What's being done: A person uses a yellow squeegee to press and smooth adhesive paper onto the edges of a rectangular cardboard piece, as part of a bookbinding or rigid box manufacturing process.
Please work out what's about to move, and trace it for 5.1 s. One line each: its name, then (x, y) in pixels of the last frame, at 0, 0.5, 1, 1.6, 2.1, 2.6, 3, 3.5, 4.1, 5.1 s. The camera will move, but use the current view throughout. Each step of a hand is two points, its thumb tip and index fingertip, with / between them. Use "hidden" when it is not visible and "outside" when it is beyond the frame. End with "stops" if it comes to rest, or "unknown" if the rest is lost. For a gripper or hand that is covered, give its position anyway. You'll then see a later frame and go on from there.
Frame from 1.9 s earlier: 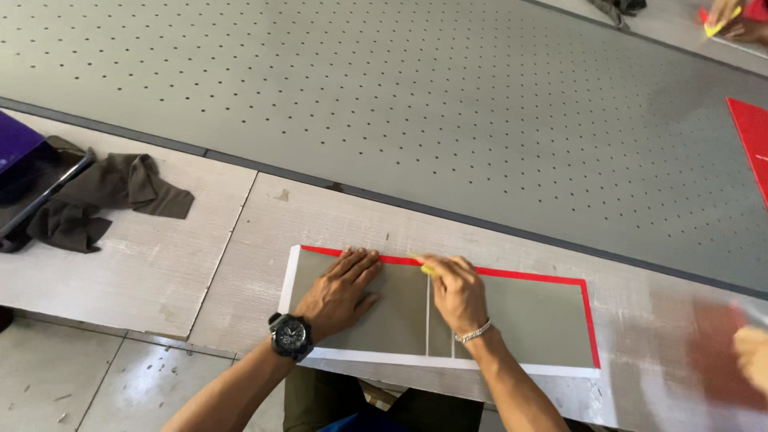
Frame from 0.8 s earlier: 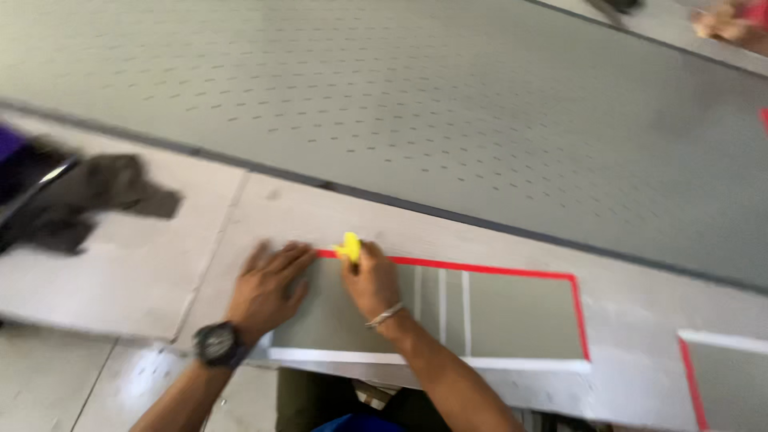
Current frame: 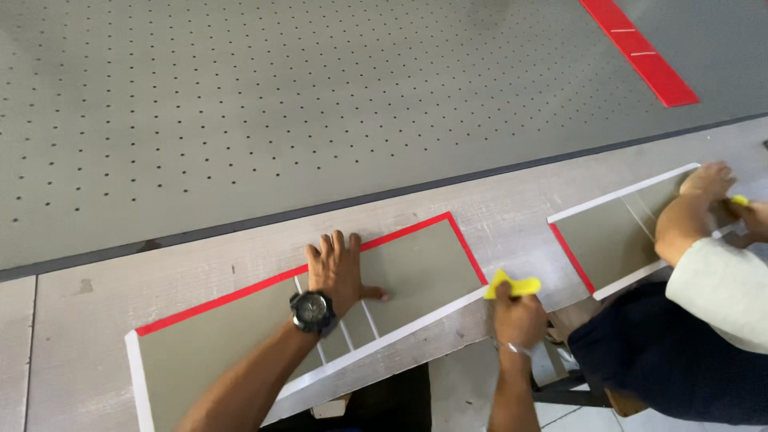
yellow squeegee: (511, 286) (528, 288) (486, 325) (482, 325) (498, 309) (452, 277) (447, 296) (462, 348) (383, 239) (414, 249)
grey cardboard cover with red paper: (326, 317) (271, 273) (267, 361) (276, 342) (269, 335) (267, 346) (274, 345) (267, 346) (257, 360) (262, 362)
left hand: (389, 307)/(350, 249) (215, 324)/(218, 304) unknown
right hand: (504, 287)/(509, 307) (521, 294)/(523, 287) (482, 333)/(488, 338) (475, 330)/(480, 340) (486, 321)/(496, 326) (438, 293)/(446, 293) (437, 303)/(435, 300) (458, 350)/(446, 344) (384, 262)/(384, 250) (418, 265)/(417, 260)

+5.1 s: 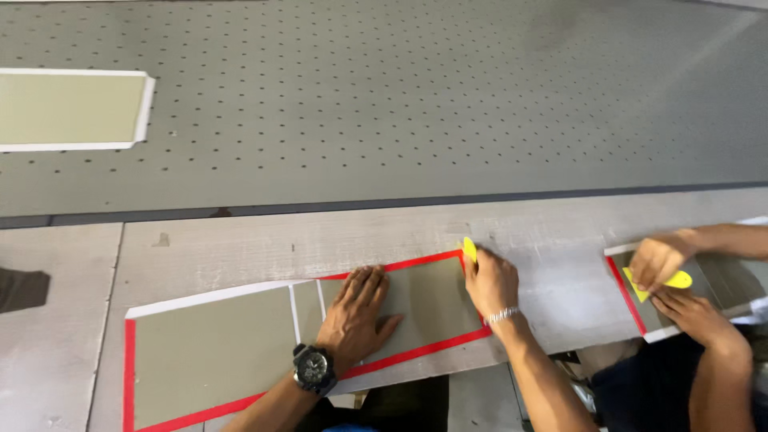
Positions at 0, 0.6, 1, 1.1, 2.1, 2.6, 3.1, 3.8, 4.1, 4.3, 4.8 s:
yellow squeegee: (469, 250) (427, 278) (428, 285) (420, 263) (487, 238) (422, 256) (355, 281) (317, 276) (286, 278) (362, 259) (470, 157)
grey cardboard cover with red paper: (314, 326) (338, 322) (341, 319) (342, 325) (390, 313) (404, 304) (397, 308) (394, 312) (400, 310) (402, 309) (399, 291)
left hand: (401, 323)/(388, 282) (423, 311)/(407, 283) (369, 309)/(354, 257) (359, 321)/(333, 275) (390, 321)/(376, 287) (348, 308)/(325, 270) (329, 319)/(317, 287) (269, 321)/(274, 300) (262, 319)/(266, 296) (263, 317)/(267, 295) (218, 165)/(191, 149)
right hand: (471, 265)/(470, 260) (443, 288)/(425, 279) (440, 293)/(423, 287) (420, 273)/(408, 268) (490, 255)/(487, 243) (420, 268)/(411, 259) (368, 289)/(339, 283) (337, 294)/(322, 280) (290, 293)/(293, 285) (365, 274)/(372, 265) (467, 155)/(476, 149)

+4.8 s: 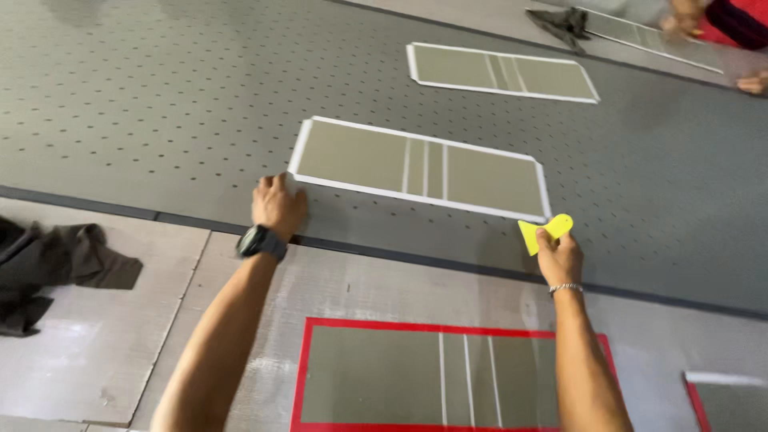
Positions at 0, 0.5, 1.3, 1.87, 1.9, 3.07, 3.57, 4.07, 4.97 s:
yellow squeegee: (544, 233) (529, 205) (526, 219) (443, 237) (430, 239) (610, 356) (589, 353) (715, 350) (418, 217)
grey cardboard cover with red paper: (456, 378) (456, 378) (456, 378) (456, 378) (456, 378) (456, 359) (447, 358) (541, 332) (430, 157)
grey cardboard cover with red paper: (420, 167) (427, 162) (418, 164) (279, 192) (255, 197) hidden hidden (119, 278) (114, 308)
left hand: (307, 195)/(288, 177) (354, 172)/(325, 169) (328, 160)/(306, 161) (201, 137)/(161, 144) (179, 137)/(146, 144) unknown
right hand: (541, 230)/(551, 226) (525, 207)/(538, 217) (524, 220)/(537, 232) (445, 241)/(458, 250) (431, 244)/(445, 252) (607, 357)/(622, 358) (584, 356)/(597, 364) (671, 351)/(669, 352) (435, 220)/(434, 224)

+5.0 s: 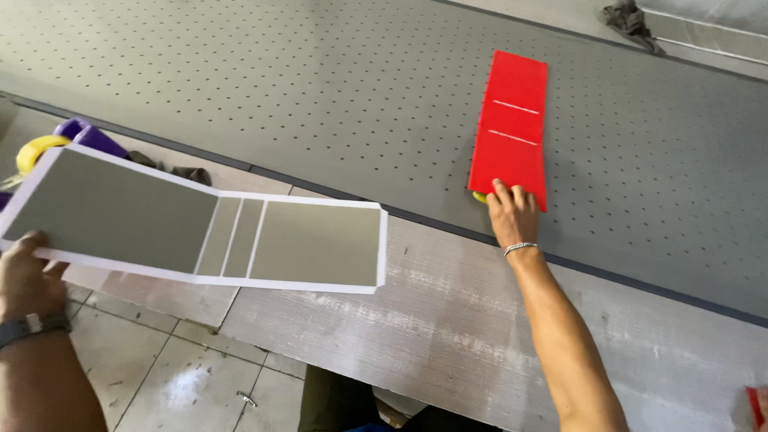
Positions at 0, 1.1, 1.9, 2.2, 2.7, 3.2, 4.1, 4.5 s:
yellow squeegee: (481, 197) (578, 353) (529, 325) (545, 331) (506, 368) (506, 365) (526, 360) (545, 349)
grey cardboard cover with red paper: (512, 126) (697, 138) stops
grey cardboard cover with red paper: (222, 235) (439, 313) (461, 310) (460, 310) (463, 311) stops
left hand: (81, 254)/(58, 225) (271, 307)/(274, 300) (464, 332)/(468, 286) (464, 334)/(468, 286) (485, 339)/(488, 288) (484, 336)/(490, 285) (485, 336)/(489, 288) (475, 330)/(482, 284)
right hand: (497, 201)/(495, 205) (577, 358)/(563, 342) (527, 334)/(525, 328) (539, 338)/(533, 332) (500, 378)/(499, 378) (501, 375)/(492, 356) (517, 368)/(506, 359) (538, 349)/(528, 347)

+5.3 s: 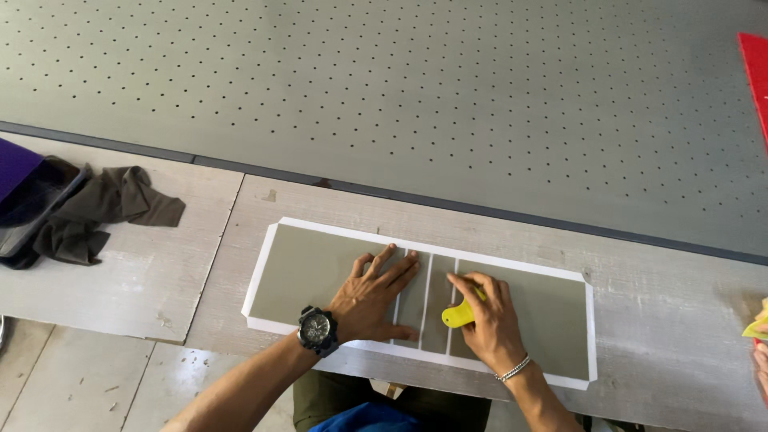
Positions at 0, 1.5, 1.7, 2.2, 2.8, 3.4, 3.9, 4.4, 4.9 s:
yellow squeegee: (461, 312) (465, 311) (497, 304) (662, 388) (643, 421) (606, 350) (559, 316) (534, 334) (435, 359)
grey cardboard cover with red paper: (418, 301) (420, 304) (421, 305) (425, 304) (433, 299) (436, 308) (459, 352) (449, 358) (437, 350)
left hand: (418, 345)/(418, 269) (421, 348)/(423, 271) (443, 346)/(457, 280) (474, 339)/(481, 299) (580, 343)/(591, 319) (486, 331)/(481, 289) (502, 406)/(489, 346) (260, 401)/(254, 400) (243, 398)/(270, 364)
right hand: (468, 324)/(453, 282) (464, 322)/(453, 290) (483, 302)/(473, 284) (678, 395)/(653, 374) (643, 427)/(638, 417) (606, 353)/(600, 344) (562, 319)/(559, 314) (536, 338)/(538, 321) (438, 366)/(437, 330)

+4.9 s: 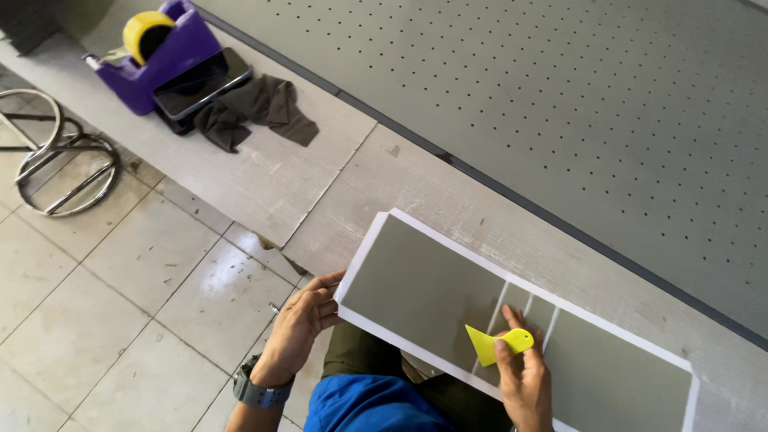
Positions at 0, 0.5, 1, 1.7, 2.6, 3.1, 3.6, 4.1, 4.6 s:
yellow squeegee: (497, 343) outside outside outside (662, 431) outside outside outside (708, 365)
grey cardboard cover with red paper: (510, 334) (521, 330) (517, 327) (508, 322) (517, 330) (521, 332) (512, 333) (525, 337) (500, 329)
left hand: (325, 296)/(352, 280) (420, 236)/(413, 204) (670, 405)/(701, 425) (689, 430)/outside (695, 410)/(695, 422) (714, 406)/(709, 419) (716, 417)/(717, 422) (670, 388)/(698, 370) (614, 396)/(624, 326)
right hand: (501, 349)/(505, 319) outside outside outside outside/(661, 429) outside outside outside (692, 381)/(693, 372)

